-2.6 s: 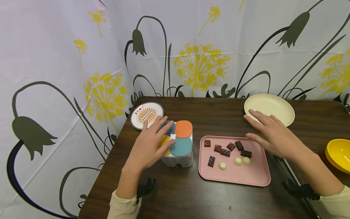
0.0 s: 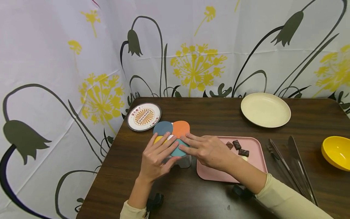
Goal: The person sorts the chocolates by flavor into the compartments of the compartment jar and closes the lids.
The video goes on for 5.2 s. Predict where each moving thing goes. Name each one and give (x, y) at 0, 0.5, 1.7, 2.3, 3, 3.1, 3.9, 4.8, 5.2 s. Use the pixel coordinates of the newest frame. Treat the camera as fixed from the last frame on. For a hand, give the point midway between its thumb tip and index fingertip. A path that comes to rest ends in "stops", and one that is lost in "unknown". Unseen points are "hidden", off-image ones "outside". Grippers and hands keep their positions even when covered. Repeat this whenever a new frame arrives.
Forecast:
teal jar lid: (178, 149) (179, 148) (176, 141) stops
metal tongs: (292, 166) (292, 166) (292, 166) (292, 166) (292, 166) (292, 166) (292, 162) (276, 157) (269, 158)
left hand: (172, 148) (172, 148) (165, 140) stops
right hand: (179, 148) (180, 147) (179, 139) (197, 138) (284, 152) (288, 155) (286, 165) (270, 159) (263, 160)

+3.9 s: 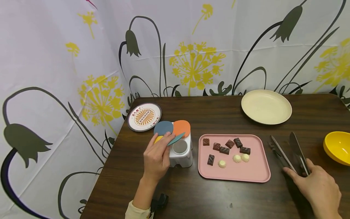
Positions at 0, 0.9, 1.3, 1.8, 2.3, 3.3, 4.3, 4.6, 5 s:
metal tongs: (291, 159) (275, 155) (267, 156) (265, 156) (263, 155) (255, 147) (208, 146) (201, 146) (200, 147)
dark rectangular chocolate: (245, 150) (245, 150) (245, 150) (245, 150) (246, 148) (236, 140) (188, 144) (181, 145) (180, 146)
right hand: (288, 162) (271, 157) (264, 158) (260, 158) (261, 157) (254, 151) (209, 147) (201, 147) (199, 147)

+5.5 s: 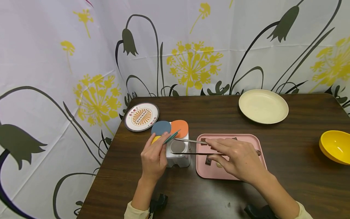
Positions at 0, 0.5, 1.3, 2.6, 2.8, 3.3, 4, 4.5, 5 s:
metal tongs: (201, 148) (216, 146) (225, 160) (225, 157) (225, 156) (223, 150) (206, 147) (201, 148) (202, 148)
dark rectangular chocolate: (208, 161) (208, 161) (208, 161) (208, 155) (207, 153) (202, 146) (182, 143) (178, 145) hidden
right hand: (200, 148) (215, 148) (219, 159) (222, 156) (222, 155) (222, 151) (204, 148) (200, 149) (201, 149)

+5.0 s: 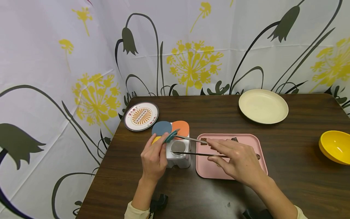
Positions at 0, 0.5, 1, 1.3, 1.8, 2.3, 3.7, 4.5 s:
metal tongs: (202, 148) (218, 143) (249, 141) (253, 143) (253, 146) (253, 144) (253, 139) (217, 148)
dark rectangular chocolate: (235, 139) (235, 139) (235, 139) (235, 139) (235, 139) (236, 138) (232, 131) (192, 145)
right hand: (201, 149) (217, 145) (244, 142) (249, 144) (247, 146) (249, 147) (252, 143) (220, 150)

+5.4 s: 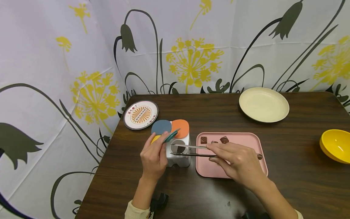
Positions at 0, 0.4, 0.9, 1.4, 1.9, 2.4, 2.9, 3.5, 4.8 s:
metal tongs: (201, 151) (203, 150) (231, 140) (242, 149) (241, 151) (240, 150) (241, 148) (237, 143) (201, 148)
dark rectangular chocolate: (222, 148) (222, 148) (222, 148) (222, 148) (222, 148) (223, 146) (224, 143) (216, 138) (180, 147)
right hand: (201, 152) (203, 150) (230, 142) (239, 151) (238, 152) (237, 152) (239, 151) (236, 146) (201, 149)

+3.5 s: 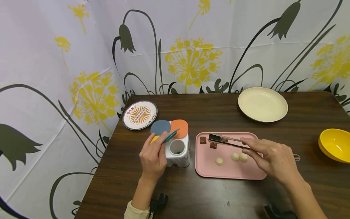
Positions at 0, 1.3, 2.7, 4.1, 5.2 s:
metal tongs: (236, 143) (200, 148) (243, 144) (286, 152) (286, 152)
dark rectangular chocolate: (215, 138) (179, 147) hidden hidden hidden
right hand: (235, 146) (200, 149) (239, 148) (282, 153) (281, 154)

